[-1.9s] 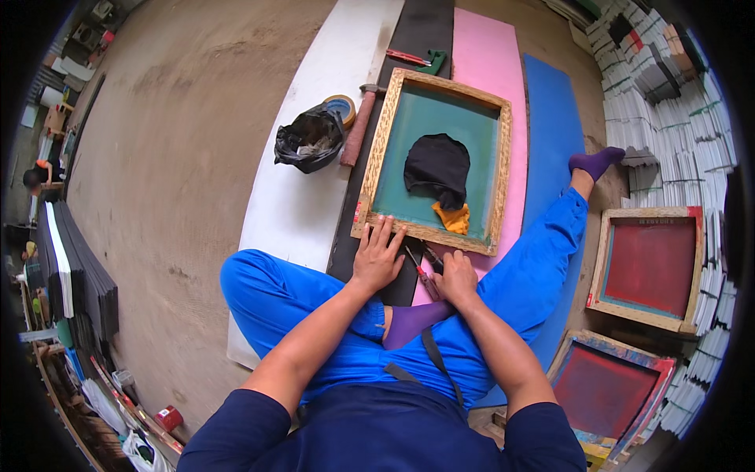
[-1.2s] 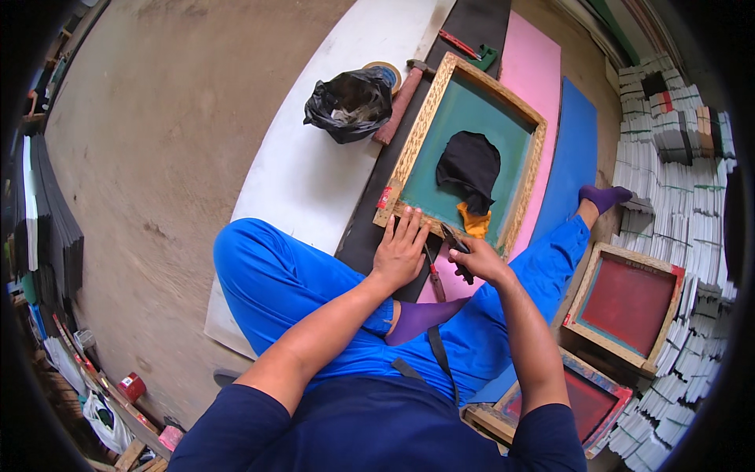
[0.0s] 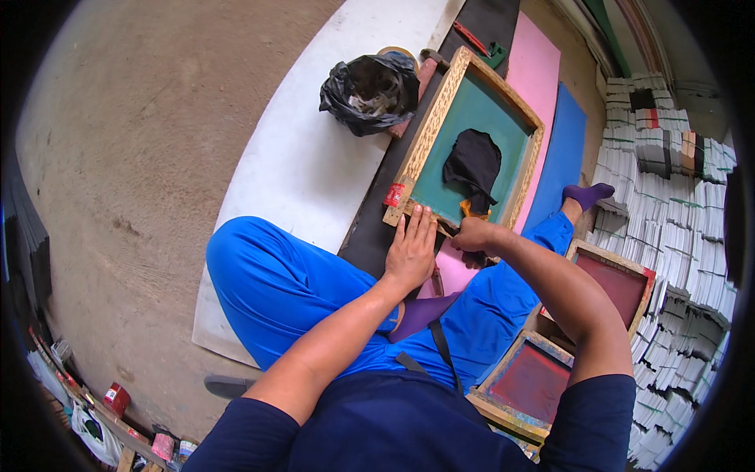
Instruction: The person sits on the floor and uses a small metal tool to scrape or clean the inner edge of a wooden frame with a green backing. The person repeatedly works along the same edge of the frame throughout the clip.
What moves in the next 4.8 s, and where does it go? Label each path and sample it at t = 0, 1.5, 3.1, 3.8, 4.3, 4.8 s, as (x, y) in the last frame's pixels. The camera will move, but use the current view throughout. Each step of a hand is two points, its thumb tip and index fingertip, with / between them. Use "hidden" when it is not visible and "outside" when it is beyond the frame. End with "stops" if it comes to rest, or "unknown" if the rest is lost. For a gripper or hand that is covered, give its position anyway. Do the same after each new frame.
black-handled pliers: (462, 244) (442, 240) (458, 242) (448, 241) stops
right hand: (452, 242)/(462, 250) (435, 241)/(445, 247) (444, 240)/(456, 254) (443, 248)/(450, 249) (439, 257)/(439, 254) (442, 243)/(432, 241)

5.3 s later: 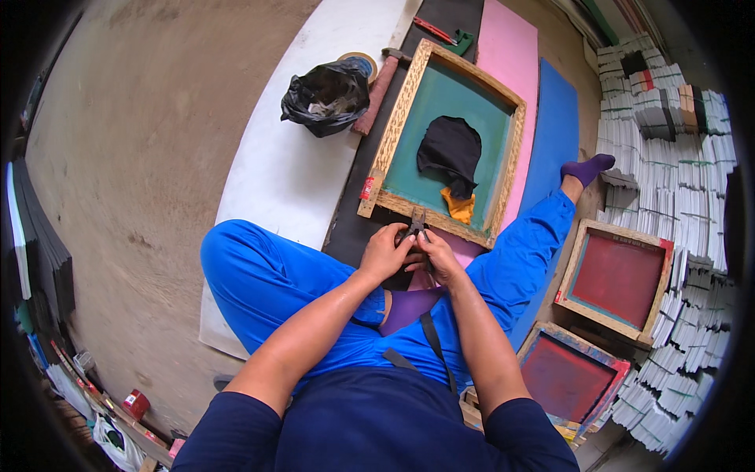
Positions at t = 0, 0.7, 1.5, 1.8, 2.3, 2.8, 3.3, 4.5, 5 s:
black-handled pliers: (415, 232) (402, 225) (426, 236) (425, 237) (437, 230) (438, 227) (434, 227) (440, 237) (444, 238)
left hand: (410, 236)/(404, 225) (397, 225)/(391, 224) (405, 232)/(413, 211) (405, 235)/(412, 208) (419, 234)/(413, 221) (428, 218)/(438, 234) (436, 215)/(438, 229) (432, 219)/(440, 235) (428, 218)/(439, 234)
right hand: (418, 230)/(409, 233) (406, 221)/(396, 228) (421, 233)/(416, 233) (418, 236)/(416, 235) (429, 237)/(431, 233) (431, 235)/(440, 238) (434, 237)/(440, 232) (428, 239)/(433, 245) (429, 232)/(437, 241)

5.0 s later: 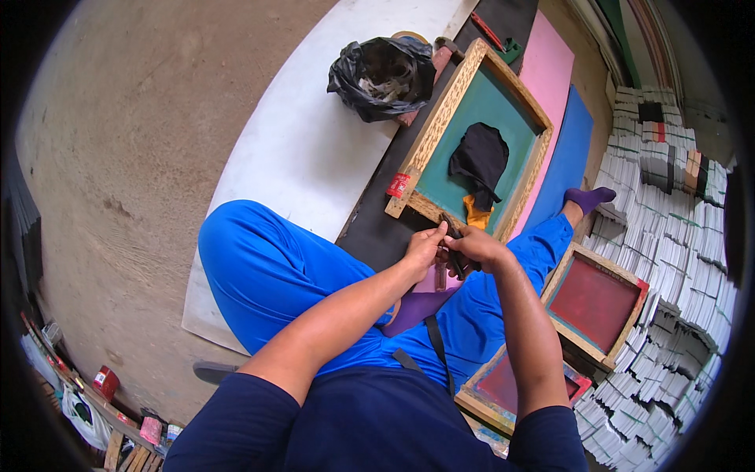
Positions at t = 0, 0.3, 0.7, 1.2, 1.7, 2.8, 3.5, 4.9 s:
black-handled pliers: (455, 243) (458, 244) (458, 244) (440, 228) (441, 243) (427, 248) (450, 252) (459, 247)
left hand: (443, 220)/(450, 238) (444, 218)/(452, 236) (448, 218)/(452, 234) (446, 224)/(441, 237) (449, 235)/(439, 247) (422, 238)/(430, 206) (435, 248)/(446, 216) (437, 255)/(449, 224)
right hand: (443, 236)/(446, 244) (445, 233)/(450, 248) (443, 251)/(449, 252) (431, 240)/(436, 244) (430, 251)/(430, 246) (421, 257)/(421, 247) (448, 254)/(444, 250) (453, 250)/(458, 253)

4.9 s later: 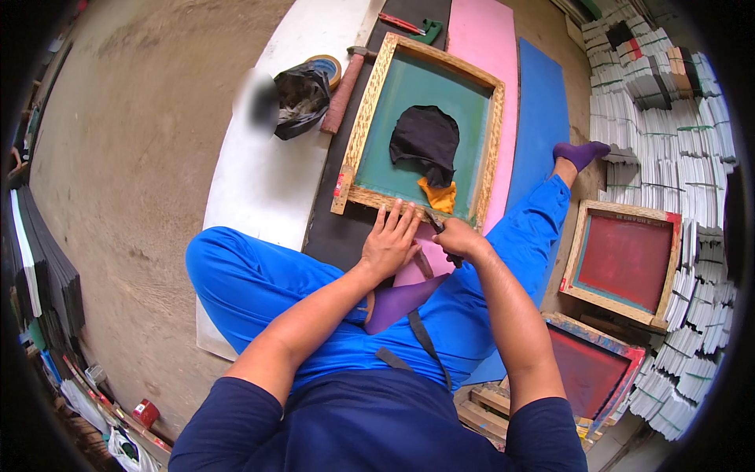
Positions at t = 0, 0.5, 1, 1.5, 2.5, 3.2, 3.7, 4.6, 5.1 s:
black-handled pliers: (444, 236) (453, 238) (450, 239) (432, 236) (435, 243) (372, 235) (378, 245) (396, 216) (424, 164)
red-handled screwdriver: (422, 260) (422, 260) (422, 260) (422, 260) (422, 260) (422, 260) (409, 235) (396, 233) (426, 171)
left hand: (418, 248)/(418, 214) (426, 249)/(422, 216) (422, 245)/(423, 218) (415, 244)/(419, 219) (412, 237)/(424, 208) (347, 224)/(348, 192) (352, 201)/(337, 173) (351, 197)/(338, 181) (347, 206)/(331, 185)
right hand: (433, 239)/(442, 241) (436, 231)/(447, 242) (434, 231)/(441, 242) (426, 237)/(433, 238) (425, 249)/(430, 253) (366, 246)/(384, 236) (406, 245)/(417, 238) (391, 237)/(404, 221) (416, 182)/(433, 172)

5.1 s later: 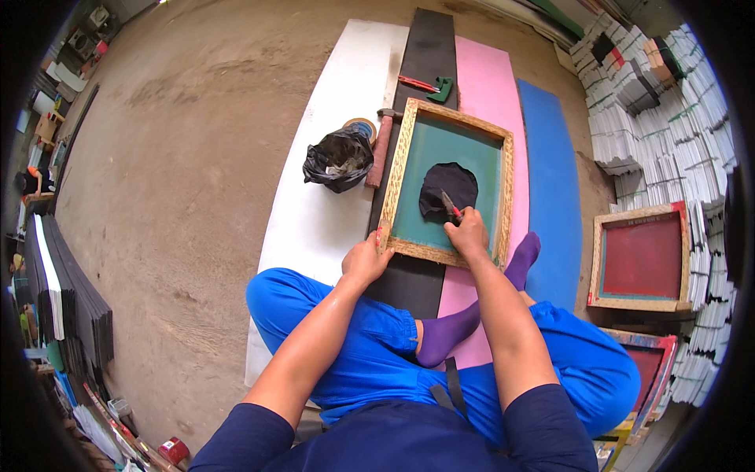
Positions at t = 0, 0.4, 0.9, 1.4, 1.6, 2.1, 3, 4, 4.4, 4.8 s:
wooden screen frame with green mesh: (448, 184) (447, 184) (447, 178) (451, 187) (457, 205) (455, 205) (445, 200) stops
black-handled pliers: (452, 209) (460, 208) (454, 231) stops
red-handled screwdriver: (457, 212) (458, 222) (438, 231) (429, 243) (423, 253) (411, 234) (391, 219) (402, 218) (392, 220) (390, 220)
left hand: (391, 250)/(375, 234) (395, 245)/(376, 231) (392, 240)/(375, 218) (386, 233)/(375, 210) (386, 233)/(377, 214) (387, 236)/(378, 218) (379, 216)/(376, 220) (355, 180)/(352, 170) (374, 243)/(363, 237) (373, 245)/(364, 243)
right hand: (449, 224)/(462, 214) (456, 233)/(464, 226) (441, 245)/(447, 239) (428, 254)/(438, 252) (424, 263)/(434, 262) (413, 243)/(424, 243) (404, 249)/(397, 230) (409, 241)/(409, 227) (403, 253)/(400, 234) (402, 254)/(399, 235)

